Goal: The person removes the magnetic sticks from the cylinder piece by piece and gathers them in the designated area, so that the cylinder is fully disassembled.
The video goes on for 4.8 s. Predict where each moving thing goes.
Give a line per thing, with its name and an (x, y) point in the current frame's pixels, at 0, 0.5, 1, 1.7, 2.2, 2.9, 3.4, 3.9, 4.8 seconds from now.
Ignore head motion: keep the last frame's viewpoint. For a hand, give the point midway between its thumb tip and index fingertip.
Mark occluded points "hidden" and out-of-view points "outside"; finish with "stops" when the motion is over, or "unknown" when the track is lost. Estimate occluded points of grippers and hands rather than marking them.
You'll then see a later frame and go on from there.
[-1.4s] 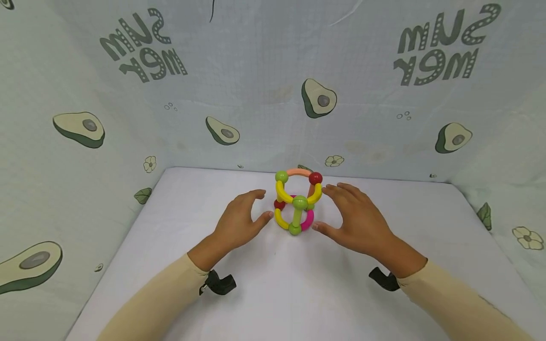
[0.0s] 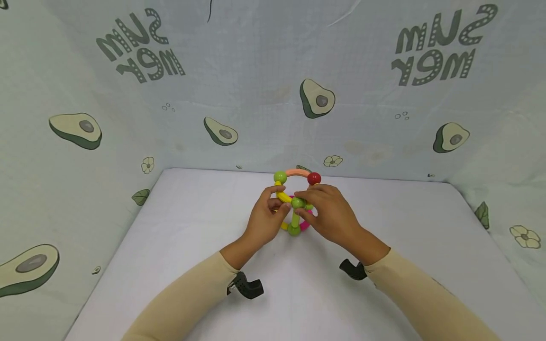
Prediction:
left hand: (297, 197) (298, 196) (297, 197) (288, 196) (285, 204) (281, 205) (278, 213) (280, 216) (287, 214)
right hand: (307, 206) (307, 207) (305, 207) (306, 207) (306, 206) (306, 206) (330, 205) (329, 219) (316, 222)

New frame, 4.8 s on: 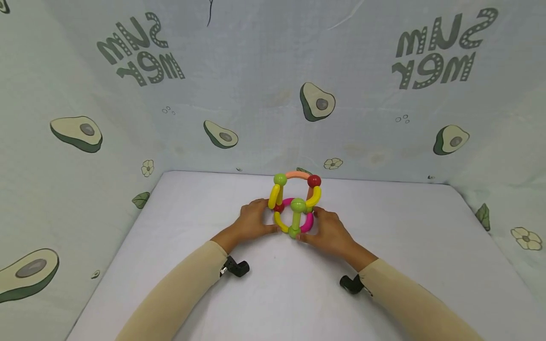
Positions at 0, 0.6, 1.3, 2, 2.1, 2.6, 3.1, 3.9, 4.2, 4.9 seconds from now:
yellow curved magnetic stick: (274, 195) (274, 199) (277, 205) (279, 208) (279, 210) (285, 213) (292, 215) (304, 218) (308, 218) (314, 215)
green magnetic ball: (280, 179) (279, 182) (278, 187) (278, 190) (279, 191) (280, 196) (282, 201) (289, 206) (292, 208) (297, 209)
peach curved magnetic stick: (297, 174) (295, 175) (293, 177) (291, 178) (290, 178) (288, 181) (284, 183) (281, 189) (281, 192) (280, 199)
left hand: (287, 216) (286, 219) (287, 223) (287, 226) (287, 227) (287, 233) (288, 237) (293, 245) (295, 247) (301, 251)
right hand: (316, 224) (316, 224) (314, 226) (316, 228) (317, 228) (322, 227) (327, 226) (331, 225) (331, 222) (330, 218)

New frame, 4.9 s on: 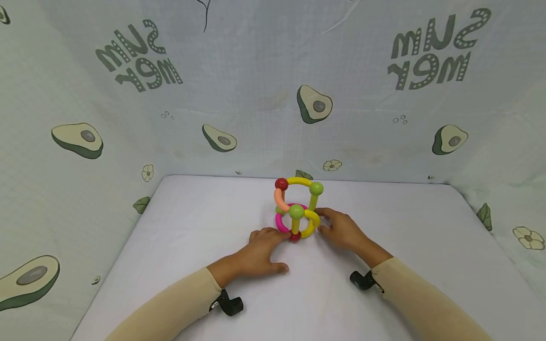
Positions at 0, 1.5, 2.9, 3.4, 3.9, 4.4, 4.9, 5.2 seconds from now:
yellow curved magnetic stick: (313, 217) (315, 223) (316, 224) (336, 223) (350, 224) (361, 226) (371, 228) (375, 229)
left hand: (300, 253) (313, 217) stops
right hand: (329, 220) (329, 229) (321, 230) (340, 228) (355, 229) (366, 232) (376, 233) (381, 233)

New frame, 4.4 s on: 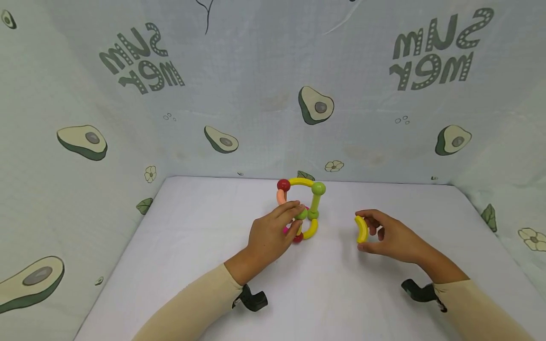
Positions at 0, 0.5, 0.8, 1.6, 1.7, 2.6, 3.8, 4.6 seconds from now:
yellow curved magnetic stick: (363, 227) (373, 229) (377, 230) (379, 234) (378, 234) (375, 238) hidden (375, 238)
left hand: (314, 216) (313, 216) (314, 217) (312, 221) (312, 221) (313, 221) (300, 215) (303, 213)
right hand: (369, 233) (379, 234) (383, 234) (384, 240) (384, 241) (382, 243) (338, 224) (308, 216)

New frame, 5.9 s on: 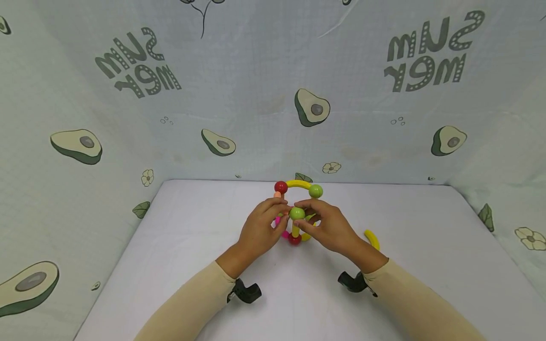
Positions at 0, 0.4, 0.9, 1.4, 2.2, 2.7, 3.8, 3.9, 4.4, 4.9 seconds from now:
green magnetic ball: (297, 214) (297, 214) (297, 214) (298, 215) (298, 215) (298, 214) (297, 214) (297, 214) (299, 210) (312, 214)
left hand: (300, 215) (299, 215) (296, 211) (287, 208) (303, 231) (308, 229) stops
right hand: (306, 218) (306, 218) (306, 218) (306, 218) (307, 218) (306, 217) (306, 216) (306, 216) (308, 213) (321, 215)

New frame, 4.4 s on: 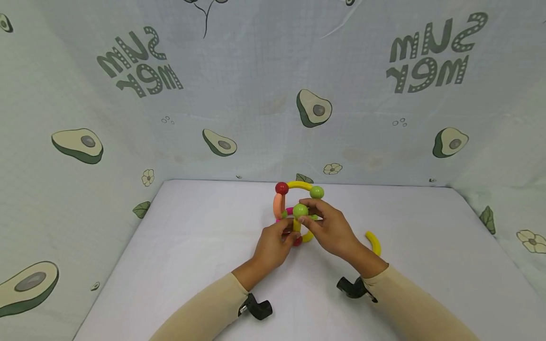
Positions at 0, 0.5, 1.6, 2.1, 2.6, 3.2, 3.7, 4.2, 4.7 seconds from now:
green magnetic ball: (300, 211) (313, 215) (343, 202) (346, 196) (349, 194) (349, 193) (348, 192) (347, 194) (346, 196)
right hand: (309, 214) (322, 217) (353, 202) (358, 197) (360, 194) stops

